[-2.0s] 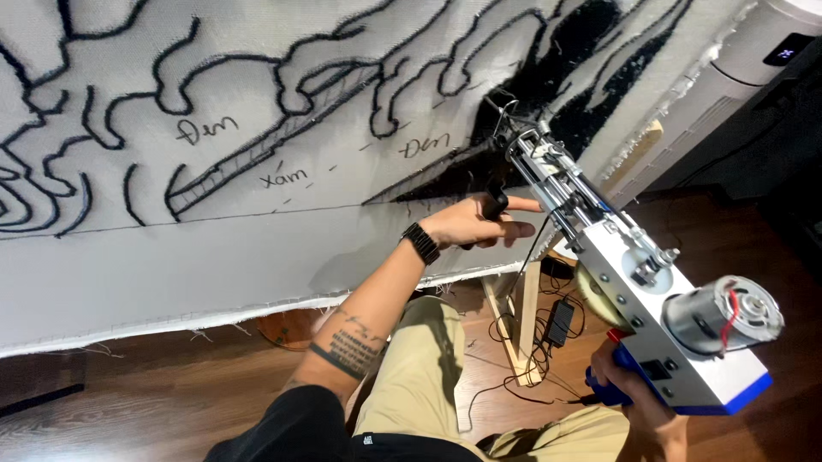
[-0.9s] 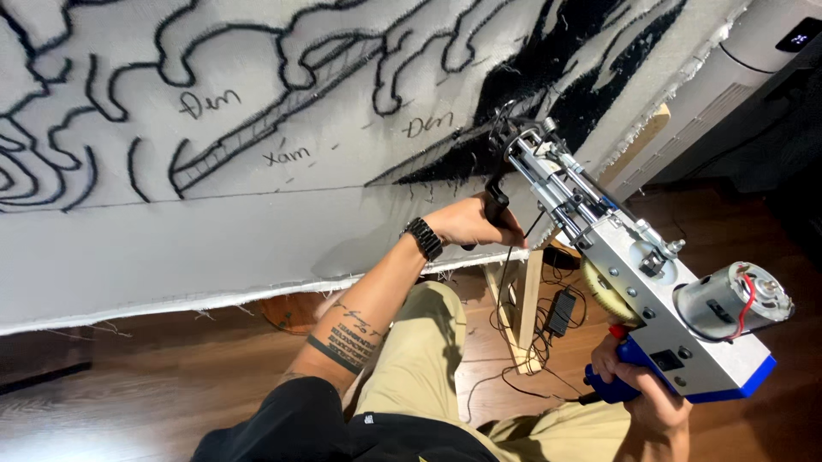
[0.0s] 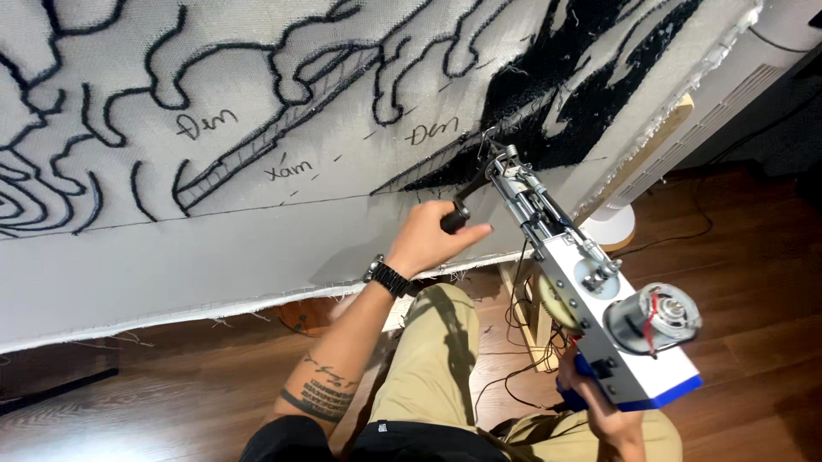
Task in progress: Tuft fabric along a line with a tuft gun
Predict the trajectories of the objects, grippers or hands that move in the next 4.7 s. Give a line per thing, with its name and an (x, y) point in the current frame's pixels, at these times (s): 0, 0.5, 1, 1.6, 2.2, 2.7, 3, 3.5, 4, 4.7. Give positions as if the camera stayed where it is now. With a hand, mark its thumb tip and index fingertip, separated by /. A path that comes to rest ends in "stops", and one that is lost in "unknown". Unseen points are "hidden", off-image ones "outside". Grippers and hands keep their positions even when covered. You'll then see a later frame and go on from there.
white and blue tufting gun: (584, 282) (545, 282) (538, 288) (535, 284) (547, 248) (560, 218) (552, 220) (556, 204) (568, 202) (585, 187)
left hand: (491, 232)/(458, 240) (455, 206)/(423, 219) (453, 208)/(427, 224) (451, 206)/(424, 222) (448, 187)/(430, 186) (454, 162)/(444, 149) (451, 161)/(442, 149) (450, 149)/(441, 138) (452, 142)/(441, 130) (454, 130)/(442, 111)
right hand: (574, 372)/(573, 365) (531, 370)/(530, 353) (524, 381)/(529, 351) (520, 372)/(525, 347) (532, 336)/(534, 323) (546, 296)/(552, 293) (543, 298)/(540, 288) (548, 293)/(545, 274) (555, 292)/(552, 271) (564, 276)/(557, 293)

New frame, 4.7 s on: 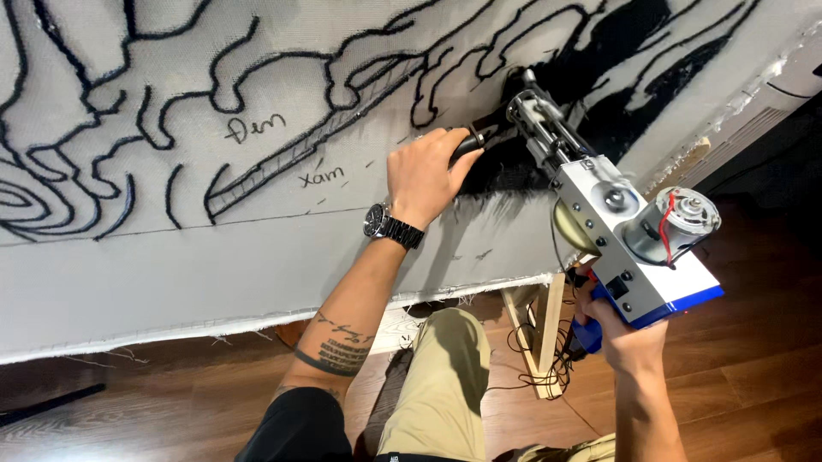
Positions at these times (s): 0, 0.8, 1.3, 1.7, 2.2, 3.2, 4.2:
white and blue tufting gun: (605, 209) (670, 282) (701, 325) (710, 342) (696, 343) (673, 334) (675, 333)
left hand: (478, 153)/(465, 136) (563, 241)/(576, 223) (583, 273)/(608, 268) (589, 303)/(597, 308) (557, 303)/(587, 303) (565, 300)/(572, 297) (552, 305)/(549, 303)
right hand: (586, 294)/(580, 311) (664, 378)/(661, 342) (694, 422)/(692, 411) (720, 441)/(698, 382) (703, 444)/(671, 393) (687, 428)/(657, 382) (693, 432)/(657, 384)

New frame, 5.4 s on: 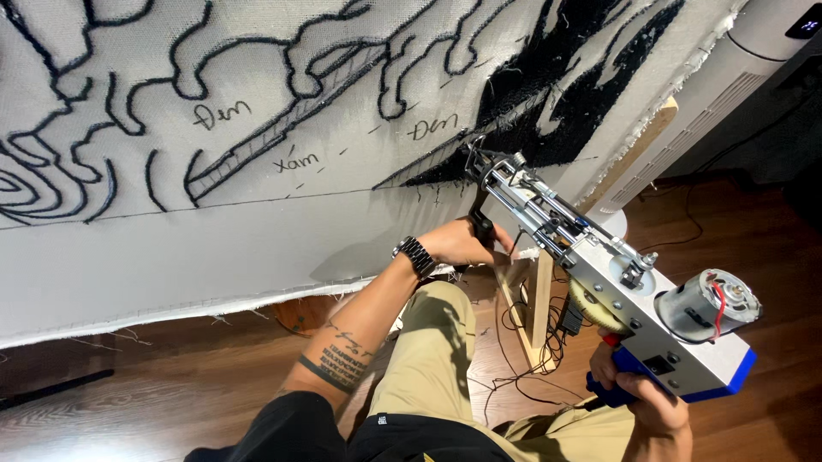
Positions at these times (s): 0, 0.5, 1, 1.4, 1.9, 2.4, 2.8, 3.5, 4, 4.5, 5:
white and blue tufting gun: (615, 285) (564, 277) (524, 279) (516, 274) (518, 270) (520, 270) (530, 251) (535, 214) stops
left hand: (503, 261)/(509, 258) (462, 209)/(435, 227) (439, 205)/(421, 214) (434, 201)/(417, 212) (434, 199)/(419, 209) (435, 198)/(421, 209) (438, 186)/(424, 195) (431, 157)/(423, 165) (432, 159)/(424, 166) (434, 158)/(429, 157) (433, 156)/(426, 158)
right hand: (624, 375)/(602, 333) (550, 356)/(556, 350) (511, 375)/(523, 344) (500, 373)/(505, 349) (501, 367)/(506, 347) (501, 365)/(508, 342) (511, 348)/(518, 319) (523, 296)/(528, 285) (523, 294)/(521, 305) (521, 297)/(518, 288) (521, 294)/(519, 276)

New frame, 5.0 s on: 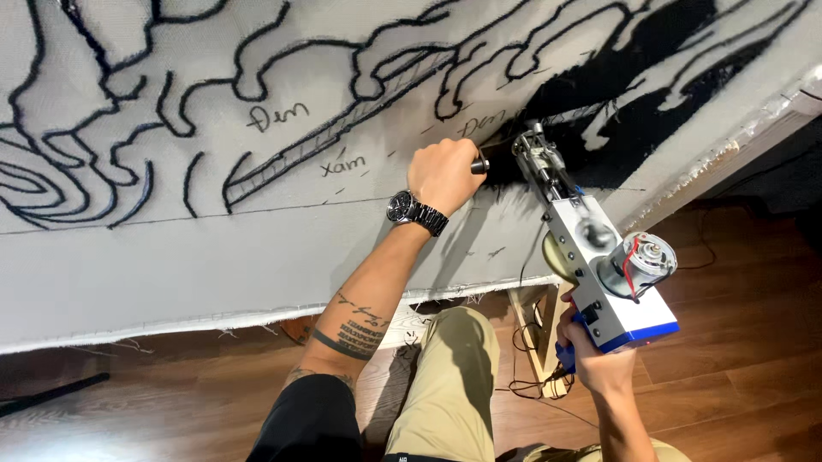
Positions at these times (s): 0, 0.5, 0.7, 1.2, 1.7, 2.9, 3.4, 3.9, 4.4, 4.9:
white and blue tufting gun: (587, 239) (596, 229) (596, 230) (613, 221) (629, 213) (684, 313) (685, 310) (688, 312) (683, 310) (608, 313)
left hand: (474, 172)/(467, 175) (475, 162)/(470, 158) (481, 158)/(473, 153) (492, 147)/(479, 142) (491, 141)/(478, 133) (599, 254)/(585, 261) (579, 270)/(591, 265) (583, 274)/(596, 275) (576, 280)/(574, 280) (525, 248)/(487, 257)
right hand: (569, 322)/(567, 302) (576, 320)/(574, 299) (580, 317)/(578, 293) (588, 312)/(588, 287) (600, 300)/(592, 291) (668, 390)/(658, 409) (673, 412)/(654, 367) (673, 408)/(651, 370) (672, 402)/(647, 368) (591, 398)/(586, 382)

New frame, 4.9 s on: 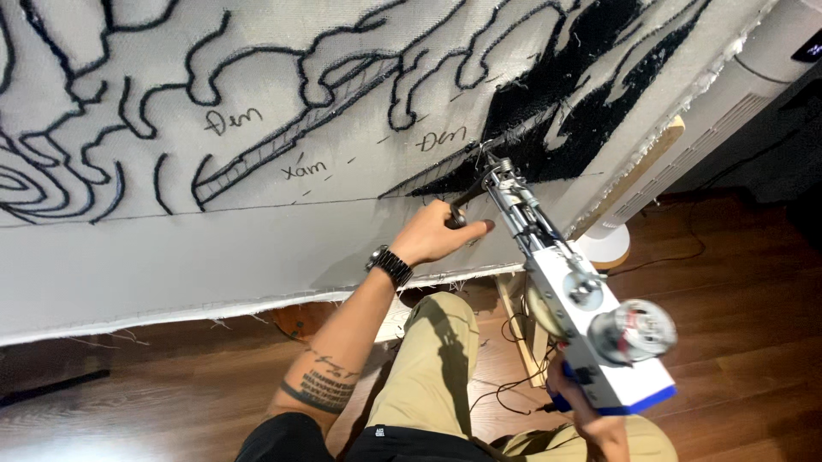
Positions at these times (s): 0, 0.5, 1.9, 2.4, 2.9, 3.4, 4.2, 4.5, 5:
white and blue tufting gun: (574, 290) (532, 290) (542, 230) (540, 234) (548, 226) (556, 217) (573, 209) (575, 204) (606, 240)
left hand: (493, 229)/(459, 238) (454, 209)/(424, 220) (452, 178)/(430, 187) (455, 175)/(431, 182) (455, 167)/(422, 180) (458, 156)/(426, 168) (465, 139)/(431, 151) (461, 131)/(435, 137) (505, 192)/(492, 191)
right hand: (560, 373)/(557, 358) (515, 381)/(520, 351) (523, 319)/(525, 305) (528, 313)/(525, 311) (535, 308)/(532, 290) (541, 301)/(538, 282) (552, 294)/(549, 273) (550, 282)/(546, 293) (597, 328)/(591, 312)

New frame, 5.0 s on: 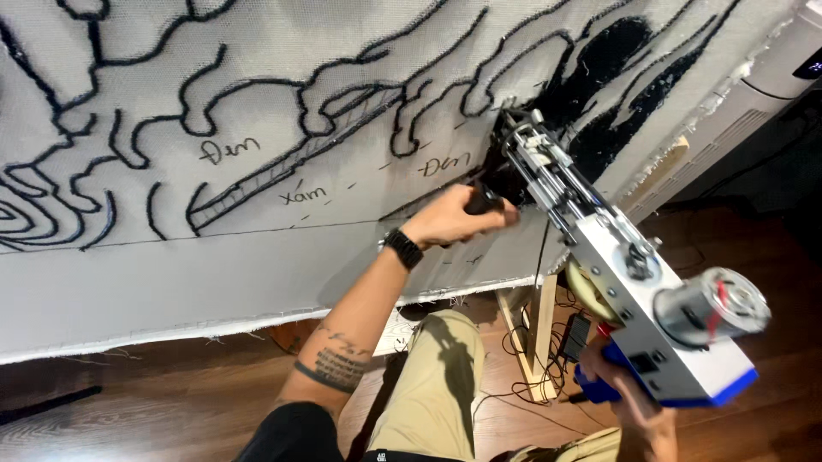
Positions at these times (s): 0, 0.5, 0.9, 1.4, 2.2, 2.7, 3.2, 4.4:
white and blue tufting gun: (619, 267) (670, 330) (698, 344) (662, 353) (636, 332) (619, 331) (588, 318) (565, 280)
left hand: (513, 215)/(499, 213) (569, 273)/(560, 267) (589, 286)/(597, 293) (560, 319)/(558, 319) (513, 302)/(508, 296) (515, 296)/(490, 287) (487, 258)/(440, 271) (468, 223)/(432, 239)
right hand: (611, 359)/(604, 342) (653, 419)/(642, 389) (669, 424)/(668, 428) (678, 441)/(671, 418) (640, 433)/(626, 398) (616, 429)/(606, 387) (576, 405)/(572, 378) (556, 373)/(556, 344)

